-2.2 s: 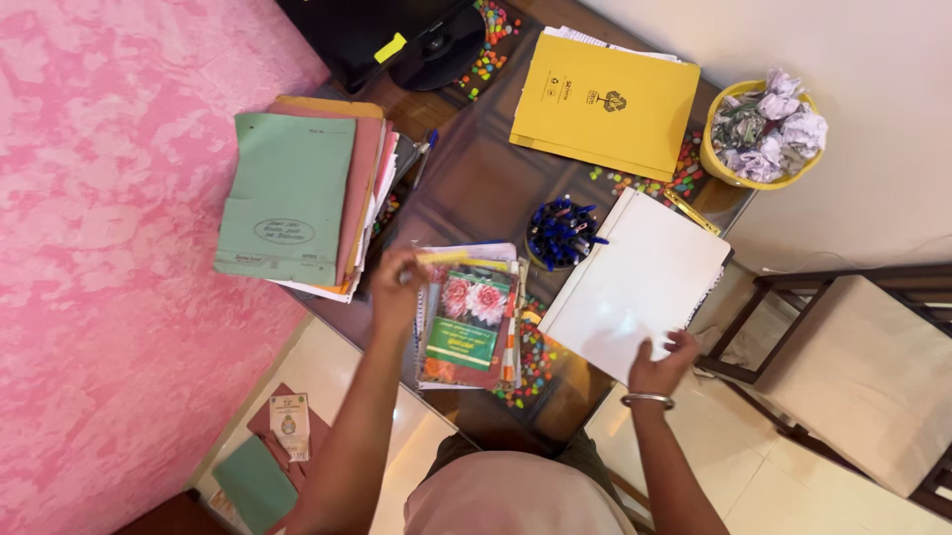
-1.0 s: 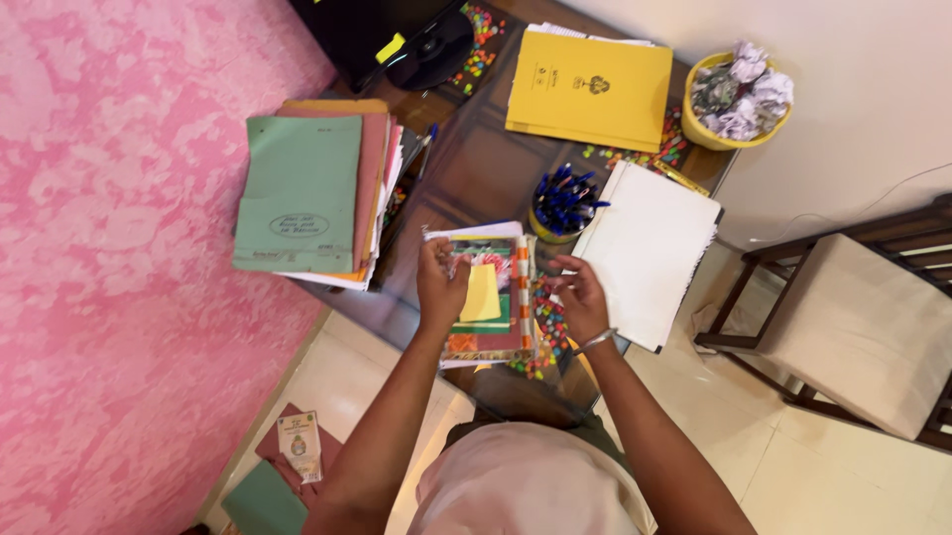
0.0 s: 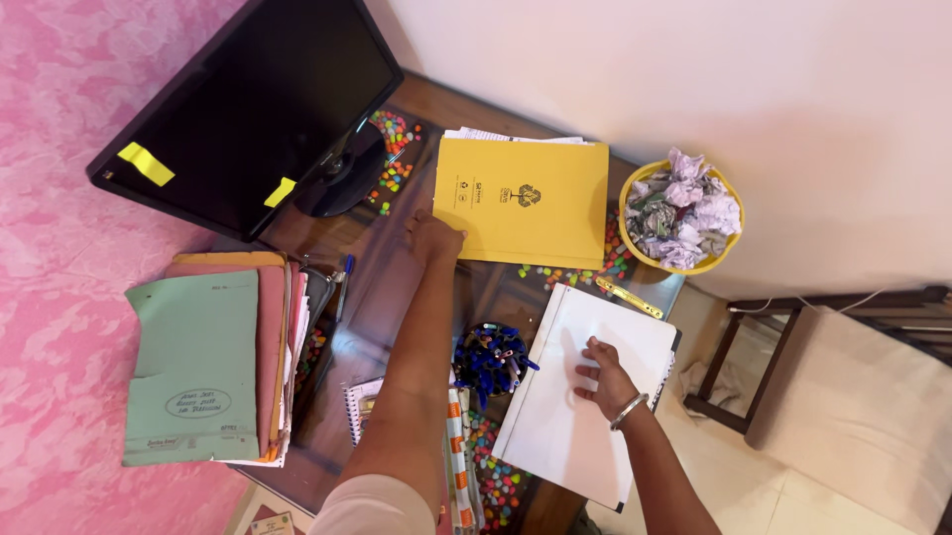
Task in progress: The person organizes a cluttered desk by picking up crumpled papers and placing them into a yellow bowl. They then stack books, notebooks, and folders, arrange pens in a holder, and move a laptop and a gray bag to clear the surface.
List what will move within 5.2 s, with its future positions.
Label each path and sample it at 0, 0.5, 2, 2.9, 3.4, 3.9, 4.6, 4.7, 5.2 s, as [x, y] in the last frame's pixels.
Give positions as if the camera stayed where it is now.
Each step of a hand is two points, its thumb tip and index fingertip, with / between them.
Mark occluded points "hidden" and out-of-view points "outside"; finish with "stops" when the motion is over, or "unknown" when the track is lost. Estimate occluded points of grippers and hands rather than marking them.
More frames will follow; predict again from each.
yellow folder with papers: [521, 201] [504, 211] [417, 477] [213, 381] [261, 362] [259, 379] [348, 411] [394, 390] [466, 292]
stack of folders with green cover: [208, 364] [208, 364] [208, 364] [208, 364] [174, 338] [173, 342] [198, 343] [249, 325] [347, 231]
left hand: [464, 235]/[422, 215] [445, 250]/[430, 232] outside/[356, 533] [150, 448]/[108, 424] [195, 414]/[156, 380] [185, 413]/[191, 378] outside/[243, 449] outside/[263, 484] [423, 398]/[410, 362]
right hand: [594, 341]/[590, 345] [575, 347]/[582, 341] outside/[525, 511] [251, 437]/[276, 390] [289, 414]/[321, 399] [290, 438]/[312, 413] [399, 501]/[425, 455] [440, 502]/[470, 453] [498, 418]/[523, 377]

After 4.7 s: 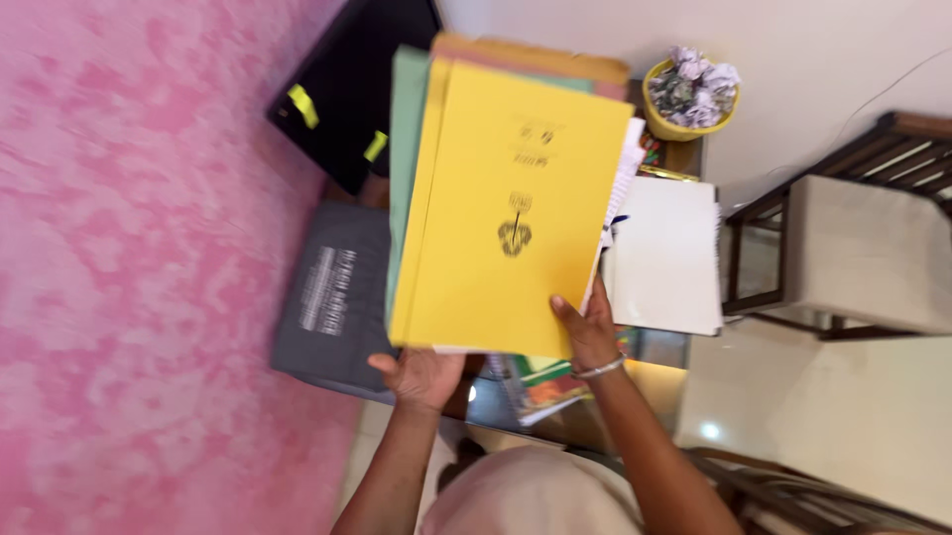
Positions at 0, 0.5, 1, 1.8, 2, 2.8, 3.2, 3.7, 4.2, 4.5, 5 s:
yellow folder with papers: [509, 211] [541, 156] [494, 147] [478, 235] stops
stack of folders with green cover: [403, 171] [425, 128] [432, 113] [446, 131] stops
white file folder: [665, 254] [665, 254] [665, 254] [677, 261] [729, 262] [712, 260] [662, 201] [493, 143] [493, 160] stops
left hand: [383, 358]/[429, 290] [516, 249]/[497, 232] [473, 212]/[465, 201] [501, 254]/[495, 242] [585, 263]/[593, 265] [629, 313]/[617, 268] [552, 295]/[539, 267] [434, 223]/[431, 218] [447, 258]/[432, 238] [450, 288]/[434, 255] [440, 306]/[434, 301]
right hand: [555, 299]/[567, 265] [582, 237]/[592, 210] [685, 233]/[690, 227] [712, 296]/[710, 294] [778, 312]/[778, 305] [751, 307]/[749, 280] [686, 259]/[694, 238] [618, 245]/[627, 210] [617, 272]/[618, 252] [605, 295]/[602, 280] [635, 314]/[627, 303]

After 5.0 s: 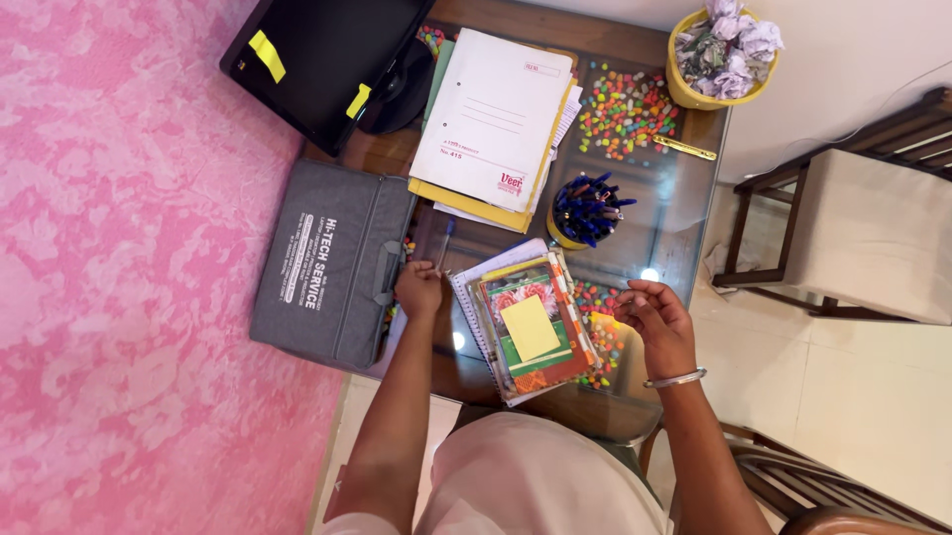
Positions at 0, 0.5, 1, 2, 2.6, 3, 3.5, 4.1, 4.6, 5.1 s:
blue-capped pen: [445, 247] [549, 263] [695, 319] [616, 229] hidden hidden hidden hidden hidden hidden
left hand: [436, 272]/[430, 266] [531, 295]/[541, 283] [678, 345]/[672, 320] [616, 235]/[618, 227] [571, 248]/[569, 242] [472, 319]/[456, 318] [493, 312]/[484, 303] [631, 295]/[633, 285] [713, 275]/[714, 269] [681, 278]/[679, 269]
right hand: [640, 299]/[633, 286] [651, 316]/[641, 300] [689, 327]/[679, 324] [732, 334]/[740, 316] [710, 333]/[712, 315] [642, 322]/[636, 311] [655, 309]/[643, 297] [774, 313]/[750, 301] [814, 286]/[793, 278] [805, 272]/[778, 267]

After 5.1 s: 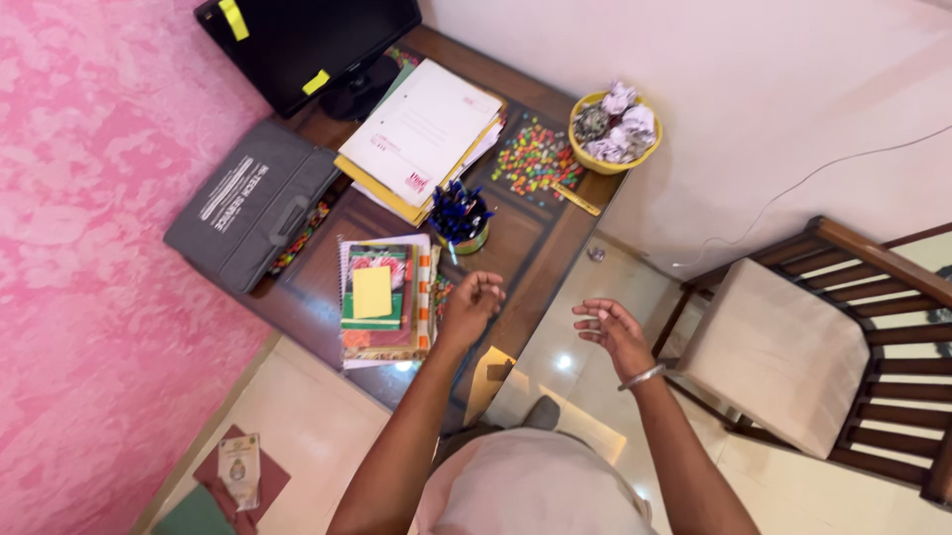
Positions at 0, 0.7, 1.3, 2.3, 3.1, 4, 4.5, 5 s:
yellow holder full of pens: [460, 218] [460, 218] [472, 225] [492, 229] stops
left hand: [497, 289]/[499, 282] [425, 250]/[423, 247] [420, 221]/[434, 228] [409, 212]/[447, 225] [386, 292]/[424, 298] [409, 218]/[425, 217] [362, 160]/[352, 149] [370, 157]/[346, 137]
right hand: [602, 310]/[586, 304] [537, 280]/[524, 275] [518, 205]/[503, 212] [514, 157]/[495, 163] [489, 289]/[475, 279] [514, 271]/[494, 265] [434, 218]/[429, 216] [433, 215]/[441, 214]

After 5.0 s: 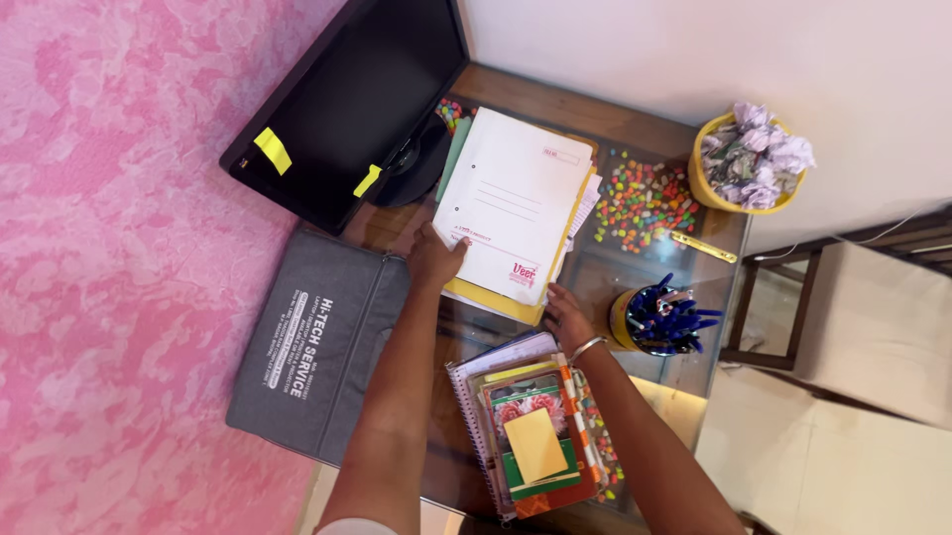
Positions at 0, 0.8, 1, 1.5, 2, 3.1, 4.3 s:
yellow sticky note pad: [535, 444] [535, 444] [535, 444] [535, 444] [535, 444] [535, 444] [512, 446]
yellow folder with papers: [495, 302] [524, 314] [565, 287] [645, 204] [631, 161] [614, 162] [614, 162]
stack of folders with green cover: [454, 156] [461, 196] [460, 196] [500, 191] [490, 197] [502, 193] [502, 193]
white file folder: [513, 204] [530, 222] [535, 204] [561, 156] [537, 140] stops
left hand: [467, 245]/[428, 223] [493, 269]/[490, 262] [515, 252]/[509, 245] [571, 214]/[571, 206] [573, 194]/[569, 206] [455, 432]/[457, 439] [502, 440]/[469, 435]
right hand: [551, 294]/[548, 285] [567, 320]/[593, 297] [570, 356]/[593, 316] [621, 372]/[616, 345] [695, 374]/[689, 351] [593, 418]/[582, 415] [529, 398]/[527, 395]

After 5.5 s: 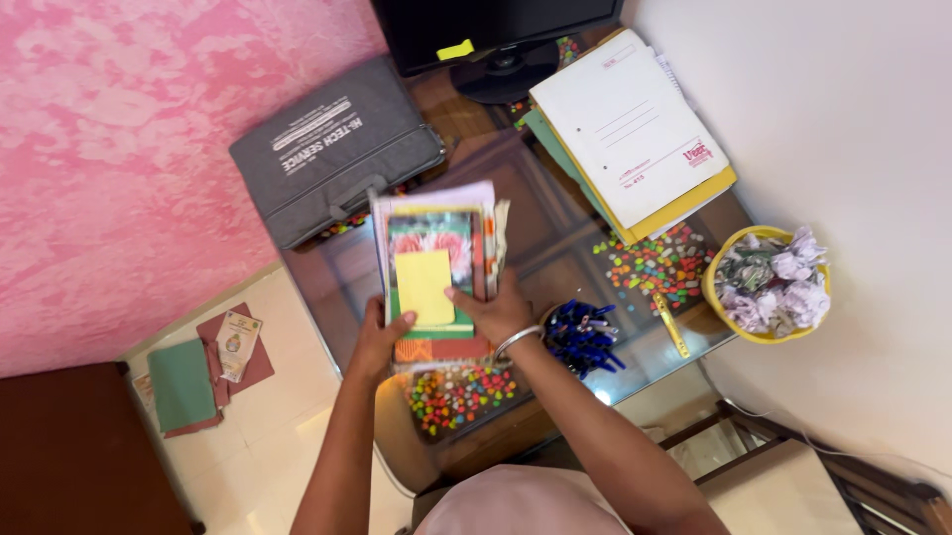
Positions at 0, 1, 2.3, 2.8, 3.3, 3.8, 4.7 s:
yellow sticky note pad: [424, 287] [663, 113] [673, 96] stops
yellow holder full of pens: [579, 336] [579, 336] [579, 336] [579, 336] [592, 325] [618, 337] [618, 337]
stack of books and notebooks: [437, 276] [641, 125] [660, 111] stops
left hand: [411, 315]/[398, 299] [660, 161]/[618, 171] [414, 323]/[434, 319] [527, 313]/[533, 302] [554, 335]/[563, 288] [541, 360]/[572, 337] [360, 158]/[362, 147]
right hand: [452, 299]/[488, 281] [675, 105]/[688, 79] [592, 414]/[591, 391] [610, 399]/[595, 370] [620, 374]/[614, 348] [650, 395]/[658, 378] [467, 295]/[467, 283]

